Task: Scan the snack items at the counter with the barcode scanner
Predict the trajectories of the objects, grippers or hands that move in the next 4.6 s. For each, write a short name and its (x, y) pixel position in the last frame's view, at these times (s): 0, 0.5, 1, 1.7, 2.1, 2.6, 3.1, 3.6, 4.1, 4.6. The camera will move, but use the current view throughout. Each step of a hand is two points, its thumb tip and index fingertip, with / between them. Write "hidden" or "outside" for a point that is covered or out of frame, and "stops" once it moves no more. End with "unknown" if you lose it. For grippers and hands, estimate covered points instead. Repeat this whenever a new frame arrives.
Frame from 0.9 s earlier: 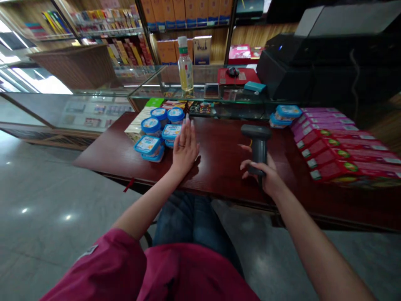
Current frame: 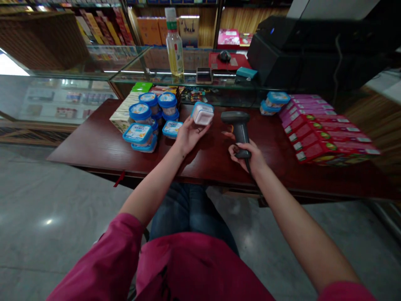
black barcode scanner: (239, 128) (239, 128) (245, 127) (306, 125) (305, 126) (290, 126) (227, 126) (230, 125) (226, 128) (228, 128)
rectangular blue-lidded snack tub: (202, 114) (209, 115) (212, 118) (267, 127) (290, 86) (285, 88) stops
rectangular blue-lidded snack tub: (173, 130) (173, 130) (173, 130) (173, 130) (173, 130) (173, 130) (179, 129) (196, 121) stops
left hand: (193, 116)/(198, 111) (205, 114)/(206, 107) (214, 118)/(210, 113) (257, 131)/(265, 126) (276, 93)/(288, 86) (254, 108)/(261, 94) (181, 135)/(182, 123) (193, 119)/(194, 117) (189, 117)/(191, 115) (190, 119)/(191, 116)
right hand: (236, 145)/(233, 131) (234, 145)/(231, 138) (240, 143)/(239, 137) (286, 138)/(294, 133) (287, 137)/(296, 133) (277, 138)/(279, 134) (227, 139)/(222, 135) (230, 139)/(223, 137) (228, 142)/(219, 142) (231, 141)/(225, 143)

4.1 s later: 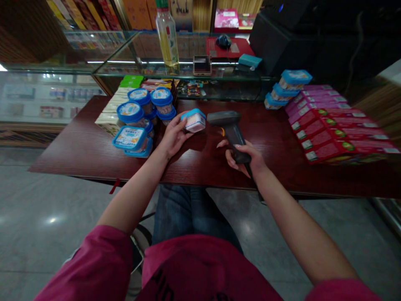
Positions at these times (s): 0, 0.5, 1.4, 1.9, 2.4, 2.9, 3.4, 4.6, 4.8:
black barcode scanner: (231, 130) (233, 130) (316, 126) (331, 127) (321, 125) (265, 128) (229, 129) (241, 128) (252, 119)
rectangular blue-lidded snack tub: (194, 120) (194, 123) (271, 86) (281, 115) (279, 111) stops
rectangular blue-lidded snack tub: (130, 139) (130, 139) (130, 139) (130, 139) (130, 139) (130, 139) (130, 139) (194, 110) (203, 101)
left hand: (187, 117)/(190, 113) (188, 119)/(189, 115) (270, 90)/(273, 82) (280, 120)/(286, 111) (277, 120)/(284, 106) (183, 116)/(182, 95) (170, 132)/(159, 110) (189, 112)/(196, 112) (197, 104)/(203, 101)
right hand: (234, 146)/(222, 145) (236, 144)/(230, 147) (298, 137)/(301, 137) (308, 138)/(313, 135) (301, 138)/(304, 135) (268, 138)/(255, 136) (231, 139)/(223, 139) (249, 136)/(235, 133) (257, 130)/(242, 125)

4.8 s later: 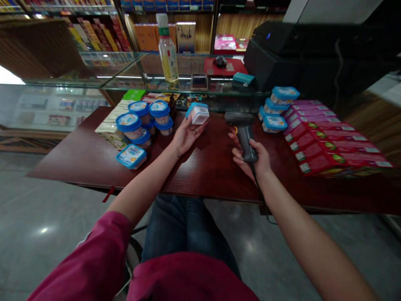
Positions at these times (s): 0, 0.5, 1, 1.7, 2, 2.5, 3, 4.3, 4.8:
black barcode scanner: (242, 130) (239, 130) (274, 133) (324, 142) (317, 142) (280, 139) (196, 153) (226, 147) (296, 149)
rectangular blue-lidded snack tub: (198, 113) (204, 119) (216, 121) (284, 118) (284, 114) (283, 117) stops
rectangular blue-lidded snack tub: (132, 156) (132, 156) (132, 156) (132, 156) (132, 156) (132, 156) (134, 155) (179, 138) (280, 103)
left hand: (193, 116)/(198, 113) (201, 121)/(202, 113) (220, 125)/(211, 118) (273, 128)/(279, 113) (276, 123)/(281, 114) (219, 156)/(229, 144) (141, 165)/(128, 153) (177, 136)/(177, 138) (280, 106)/(276, 99)
right hand: (248, 141)/(234, 136) (244, 140)/(232, 138) (269, 146)/(264, 142) (307, 154)/(309, 148) (301, 153)/(304, 146) (260, 155)/(265, 149) (198, 168)/(197, 161) (228, 159)/(227, 158) (284, 161)/(286, 158)

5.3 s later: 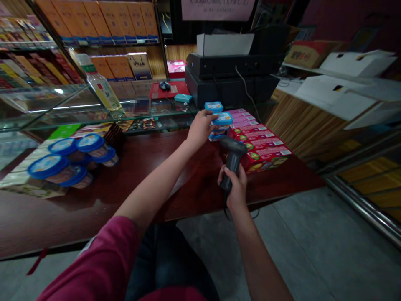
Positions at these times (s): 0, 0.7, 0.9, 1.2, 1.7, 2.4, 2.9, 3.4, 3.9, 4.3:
black barcode scanner: (233, 156) (205, 156) (159, 155) (139, 163) (158, 144) (165, 139) (169, 140) (236, 149) (234, 149) (207, 152)
round blue-lidded snack cup: (51, 169) (51, 169) (51, 169) (55, 169) (112, 156) (148, 133) (150, 134) (203, 158) (224, 142) (225, 143)
left hand: (213, 125)/(219, 118) (157, 167)/(168, 156) (94, 181)/(89, 166) (68, 175)/(41, 160) (114, 162)/(90, 141) (146, 131)/(145, 127) (148, 134)/(144, 127) (198, 163)/(203, 152) (219, 151)/(226, 142) (158, 150)/(163, 135)
right hand: (224, 168)/(228, 164) (197, 168)/(199, 164) (157, 166)/(159, 165) (137, 171)/(142, 173) (152, 150)/(160, 148) (160, 147)/(166, 147) (161, 147)/(169, 147) (220, 158)/(226, 157) (219, 160)/(224, 158) (198, 166)/(202, 155)

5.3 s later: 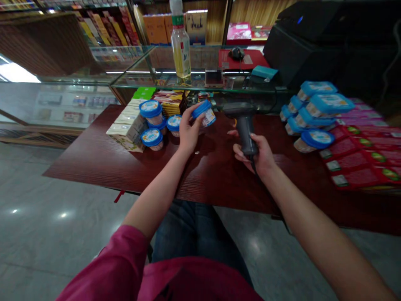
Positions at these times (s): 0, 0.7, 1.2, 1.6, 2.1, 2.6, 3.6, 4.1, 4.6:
black barcode scanner: (242, 122) (233, 129) (230, 129) (240, 126) (374, 145) (398, 156) (236, 119) (239, 117) (236, 115)
round blue-lidded snack cup: (204, 114) (205, 118) (207, 119) (208, 119) (262, 126) (331, 127) (335, 128) stops
round blue-lidded snack cup: (175, 125) (175, 125) (175, 125) (175, 125) (175, 125) (175, 125) (194, 122) (197, 125) (199, 111)
left hand: (203, 111)/(201, 104) (205, 112)/(205, 108) (204, 112)/(206, 111) (207, 115)/(206, 111) (258, 132)/(267, 121) (333, 133)/(349, 123) (196, 131)/(203, 127) (192, 134)/(201, 116) (198, 104)/(200, 109)
right hand: (248, 132)/(233, 136) (234, 140)/(231, 145) (232, 142)/(226, 137) (240, 138)/(237, 142) (327, 160)/(347, 153) (351, 166)/(375, 160) (232, 130)/(234, 132) (237, 128)/(237, 131) (237, 131)/(234, 136)

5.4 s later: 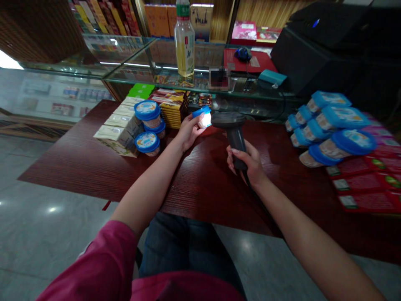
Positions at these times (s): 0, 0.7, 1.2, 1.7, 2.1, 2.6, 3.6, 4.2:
black barcode scanner: (234, 132) (356, 155) outside outside (336, 168) (210, 132) (234, 127) (271, 132)
round blue-lidded snack cup: (202, 117) (269, 128) (357, 157) (377, 122) (371, 128) stops
round blue-lidded snack cup: (148, 144) (148, 144) (148, 144) (148, 144) (148, 144) (160, 144) (202, 117) (227, 140)
left hand: (205, 114)/(202, 114) (279, 141)/(269, 111) (369, 173)/(365, 135) (376, 136)/(384, 98) (228, 156)/(236, 134) (159, 153)/(161, 140) (199, 116)/(198, 108) (224, 146)/(227, 134)
right hand: (231, 150)/(230, 145) (317, 170)/(329, 162) (400, 218)/outside (384, 209)/outside (303, 186)/(320, 170) (207, 152)/(212, 135) (232, 144)/(231, 142) (260, 151)/(266, 142)

